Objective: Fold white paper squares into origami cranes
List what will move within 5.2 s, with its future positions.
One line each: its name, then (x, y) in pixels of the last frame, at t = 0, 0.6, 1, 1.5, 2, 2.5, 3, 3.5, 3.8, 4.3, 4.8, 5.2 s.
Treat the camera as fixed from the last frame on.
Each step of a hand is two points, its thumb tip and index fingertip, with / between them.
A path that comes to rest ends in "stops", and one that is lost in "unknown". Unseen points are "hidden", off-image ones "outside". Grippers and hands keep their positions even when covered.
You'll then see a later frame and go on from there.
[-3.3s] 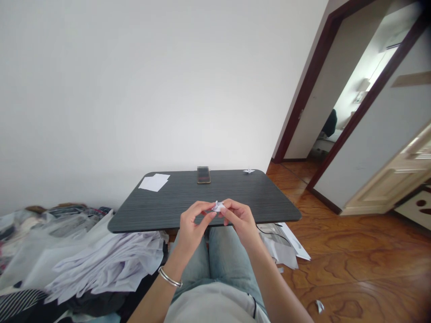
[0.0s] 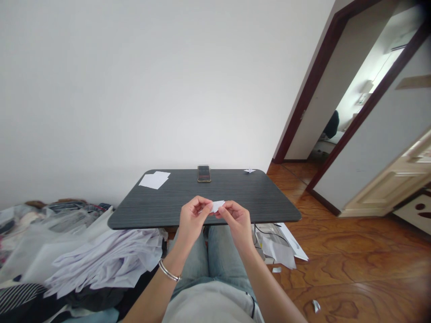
right hand: (218, 208)/(219, 210) (218, 209)/(220, 207) (217, 208)/(220, 205) (217, 205)/(218, 203) (218, 204)/(217, 201) (219, 204)/(219, 204) (220, 202)/(226, 202) (217, 204)/(217, 208) stops

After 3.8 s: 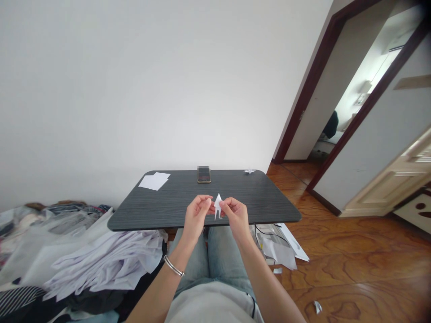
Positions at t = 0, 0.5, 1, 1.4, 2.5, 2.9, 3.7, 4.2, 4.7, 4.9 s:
white origami crane: (218, 204) (218, 203) (219, 202) (218, 203) (217, 203) (216, 205) (211, 212) stops
left hand: (214, 201)/(213, 199) (211, 199)/(213, 202) (217, 204)/(214, 207) (217, 204)/(214, 208) (215, 202)/(211, 197) (214, 205)/(217, 201) (209, 206)/(208, 205) (212, 207)/(208, 215) stops
right hand: (220, 201)/(221, 209) (221, 200)/(221, 209) (221, 201)/(222, 208) (221, 201)/(221, 208) (220, 201)/(220, 208) (219, 203)/(220, 196) (216, 207)/(219, 212) (215, 209)/(217, 219) (219, 207)/(222, 218) (220, 208)/(223, 219)

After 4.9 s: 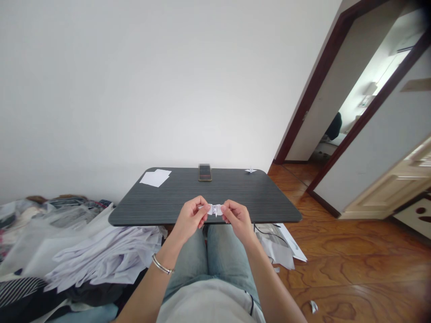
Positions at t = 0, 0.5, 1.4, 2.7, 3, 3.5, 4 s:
white origami crane: (215, 210) (215, 210) (218, 215) (218, 216) (218, 216) (219, 208) (218, 201)
left hand: (213, 205)/(207, 212) (211, 205)/(205, 212) (218, 210)/(209, 222) (216, 211)/(208, 223) (216, 211)/(207, 222) (216, 207)/(210, 218) (219, 203)/(216, 215)
right hand: (221, 206)/(224, 217) (222, 207)/(226, 218) (222, 211)/(224, 220) (225, 213)/(229, 222) (225, 213)/(229, 221) (227, 202)/(228, 210) (225, 200)/(224, 202)

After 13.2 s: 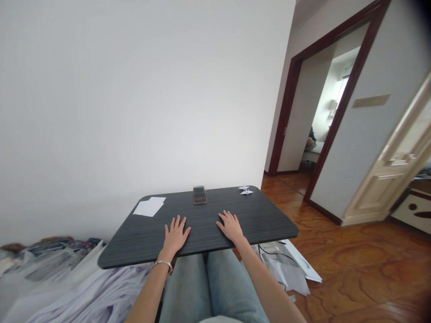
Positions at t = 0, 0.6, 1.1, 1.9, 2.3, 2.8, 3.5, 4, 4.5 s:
white paper square: (147, 208) (147, 208) (148, 209) (172, 217) (206, 220) (209, 221) (210, 224) (209, 224) (206, 219)

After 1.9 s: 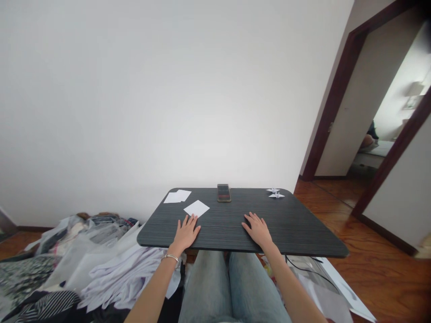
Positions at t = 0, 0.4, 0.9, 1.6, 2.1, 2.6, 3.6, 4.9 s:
white paper square: (197, 209) (230, 218) (233, 219) (234, 222) (232, 222) (230, 217) (234, 219) (234, 224)
left hand: (200, 226)/(198, 216) (222, 235)/(226, 225) (232, 224)/(227, 211) (233, 230)/(229, 214) (232, 230)/(226, 209) (224, 218)/(217, 202) (227, 223)/(227, 220) (223, 230)/(219, 232)
right hand: (244, 223)/(246, 216) (247, 222)/(246, 215) (251, 223)/(245, 215) (242, 228)/(242, 216) (242, 229)/(240, 216) (249, 221)/(245, 207) (243, 225)/(242, 218) (250, 234)/(254, 241)

